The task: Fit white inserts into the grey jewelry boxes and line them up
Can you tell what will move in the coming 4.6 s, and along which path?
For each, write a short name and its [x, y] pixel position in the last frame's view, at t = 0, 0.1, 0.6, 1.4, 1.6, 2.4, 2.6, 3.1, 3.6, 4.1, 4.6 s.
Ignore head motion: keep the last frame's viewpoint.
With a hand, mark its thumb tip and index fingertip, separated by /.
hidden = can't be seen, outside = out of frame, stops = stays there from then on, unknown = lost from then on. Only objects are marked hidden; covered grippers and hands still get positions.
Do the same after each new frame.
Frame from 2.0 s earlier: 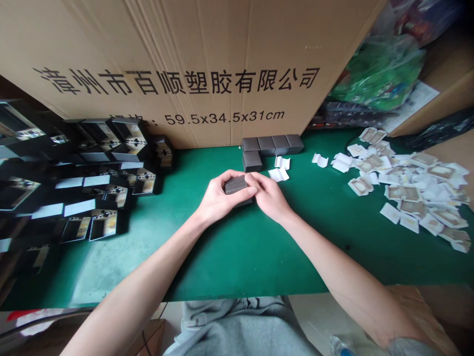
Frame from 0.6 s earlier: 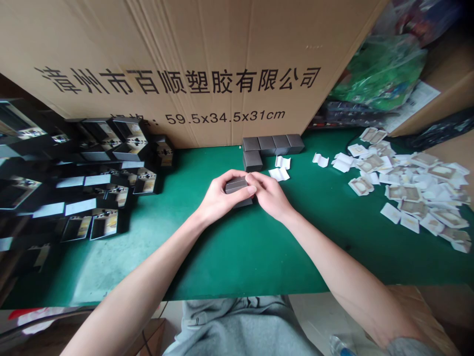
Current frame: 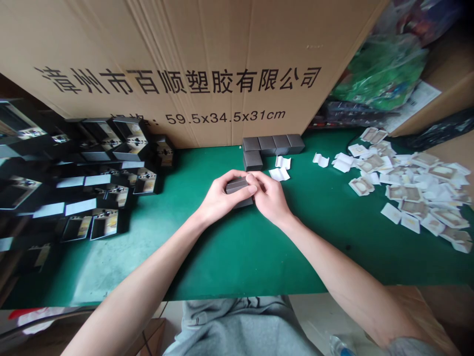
white folded insert: [279, 175] [279, 175] [279, 175] [279, 175] [279, 175] [279, 175] [279, 175] [278, 174] [278, 173] [265, 202] [265, 202]
left hand: [257, 189]/[252, 182] [257, 189]/[252, 182] [257, 189]/[252, 182] [257, 189]/[252, 181] [257, 189]/[252, 181] [257, 190]/[252, 181] [258, 190]/[252, 182] [255, 187]/[245, 174] [254, 188]/[240, 174] [252, 188]/[240, 171] [247, 191]/[246, 174]
right hand: [248, 176]/[241, 180] [248, 176]/[242, 179] [249, 177]/[242, 177] [250, 178]/[243, 174] [250, 178]/[244, 174] [251, 178]/[245, 173] [252, 178]/[245, 173] [266, 168]/[261, 166] [272, 168]/[270, 159] [265, 173]/[260, 174] [234, 198]/[242, 173]

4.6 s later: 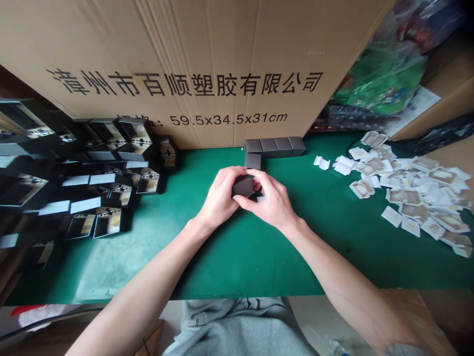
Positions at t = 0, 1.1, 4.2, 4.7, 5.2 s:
closed grey jewelry box: [244, 186] [274, 159] stops
hinged grey jewelry box: [36, 255] [36, 255] hidden hidden [228, 187]
right hand: [236, 199]/[244, 174] [276, 167]/[276, 162] unknown

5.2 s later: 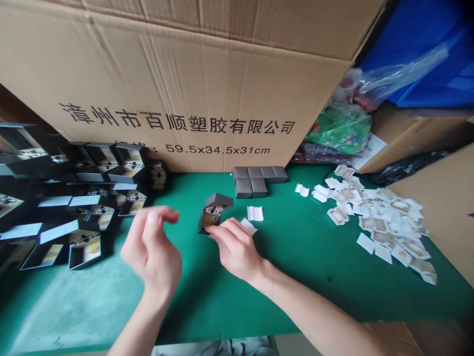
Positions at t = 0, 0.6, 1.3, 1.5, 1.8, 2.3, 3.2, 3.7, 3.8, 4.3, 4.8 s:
hinged grey jewelry box: [214, 214] [217, 205] [209, 206] [210, 205] [210, 207] [212, 207] [218, 204] stops
white folded insert: [249, 227] [249, 227] [242, 225] [241, 239] [244, 241] [232, 232] [231, 209] [239, 204] [241, 204] [236, 207] [234, 207]
left hand: [158, 218]/[179, 222] [214, 201]/[217, 197] [212, 195]/[217, 196] [210, 195]/[217, 194] [208, 193]/[216, 194] [208, 193]/[218, 193] [221, 216]/[221, 188] [221, 217]/[220, 187] [220, 217]/[220, 188] [220, 220]/[219, 187] [220, 222]/[220, 188]
right hand: [217, 232]/[204, 231] [221, 222]/[209, 221] [236, 226]/[234, 220] [231, 230]/[237, 233] [234, 242]/[242, 232] [231, 222]/[240, 226] [243, 212]/[233, 214] [242, 208]/[234, 199] [242, 205]/[235, 204] [240, 208]/[239, 208] [240, 207]/[235, 208]

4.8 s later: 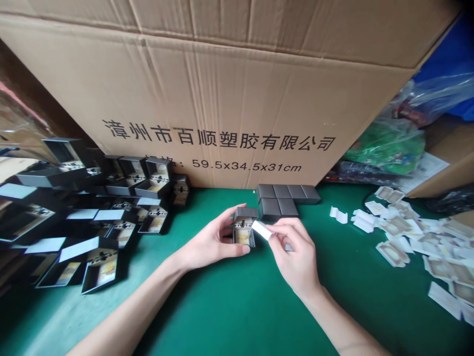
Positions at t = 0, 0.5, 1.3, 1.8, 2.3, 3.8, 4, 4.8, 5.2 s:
hinged grey jewelry box: [245, 227] [244, 228] [251, 234] [251, 235] [250, 236] [250, 236] [249, 236] [244, 231] [243, 230]
white folded insert: [262, 230] [263, 228] [250, 239] [249, 238] [246, 237] [244, 241] [246, 241] [258, 233] [258, 233]
left hand: [250, 250]/[247, 207] [248, 247]/[243, 207] [252, 253]/[253, 210] [251, 244]/[255, 212] [253, 241]/[255, 216] [255, 244]/[255, 219] [254, 245]/[256, 219] [253, 240]/[253, 217] [248, 247]/[253, 214]
right hand: [272, 232]/[266, 233] [269, 233]/[264, 231] [261, 240]/[251, 239] [257, 243]/[249, 239] [256, 244]/[248, 240] [259, 243]/[249, 239] [258, 244]/[251, 238] [269, 243]/[266, 242] [269, 242]/[266, 242]

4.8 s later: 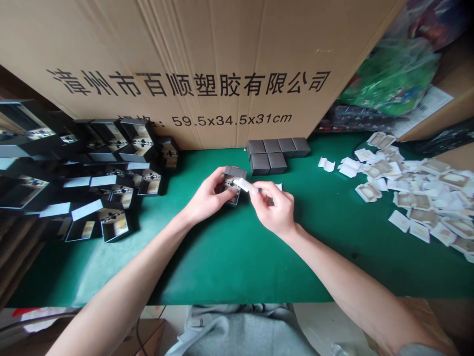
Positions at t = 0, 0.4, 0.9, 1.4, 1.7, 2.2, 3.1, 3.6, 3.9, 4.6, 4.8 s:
hinged grey jewelry box: [232, 185] [231, 185] [232, 186] [234, 188] [236, 189] [237, 188] [239, 187] [234, 186] [234, 184] [241, 189] [241, 190]
white folded insert: [244, 185] [244, 185] [238, 194] [235, 192] [234, 195] [233, 192] [235, 191] [233, 185] [232, 183] [238, 187] [238, 188]
right hand: [254, 192]/[252, 192] [254, 191]/[251, 191] [250, 196]/[240, 193] [245, 196]/[238, 193] [244, 198]/[238, 197] [245, 195]/[239, 195] [246, 193]/[240, 191] [245, 194]/[243, 192] [241, 198]/[238, 194] stops

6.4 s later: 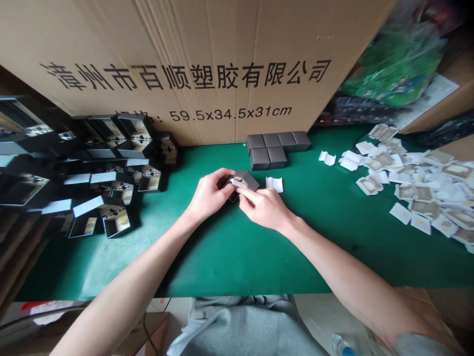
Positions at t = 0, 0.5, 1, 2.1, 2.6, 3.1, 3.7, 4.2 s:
left hand: [234, 184]/[237, 177] [233, 182]/[238, 172] [235, 180]/[238, 173] [234, 183]/[239, 173] [229, 181]/[234, 167] [233, 186]/[241, 174] [232, 188]/[241, 168] [231, 186]/[241, 173]
right hand: [243, 196]/[235, 190] [242, 197]/[233, 181] [246, 198]/[232, 178] [245, 196]/[237, 173] [248, 185]/[241, 164] [249, 187]/[238, 167] [251, 185]/[242, 174] [251, 184]/[242, 177]

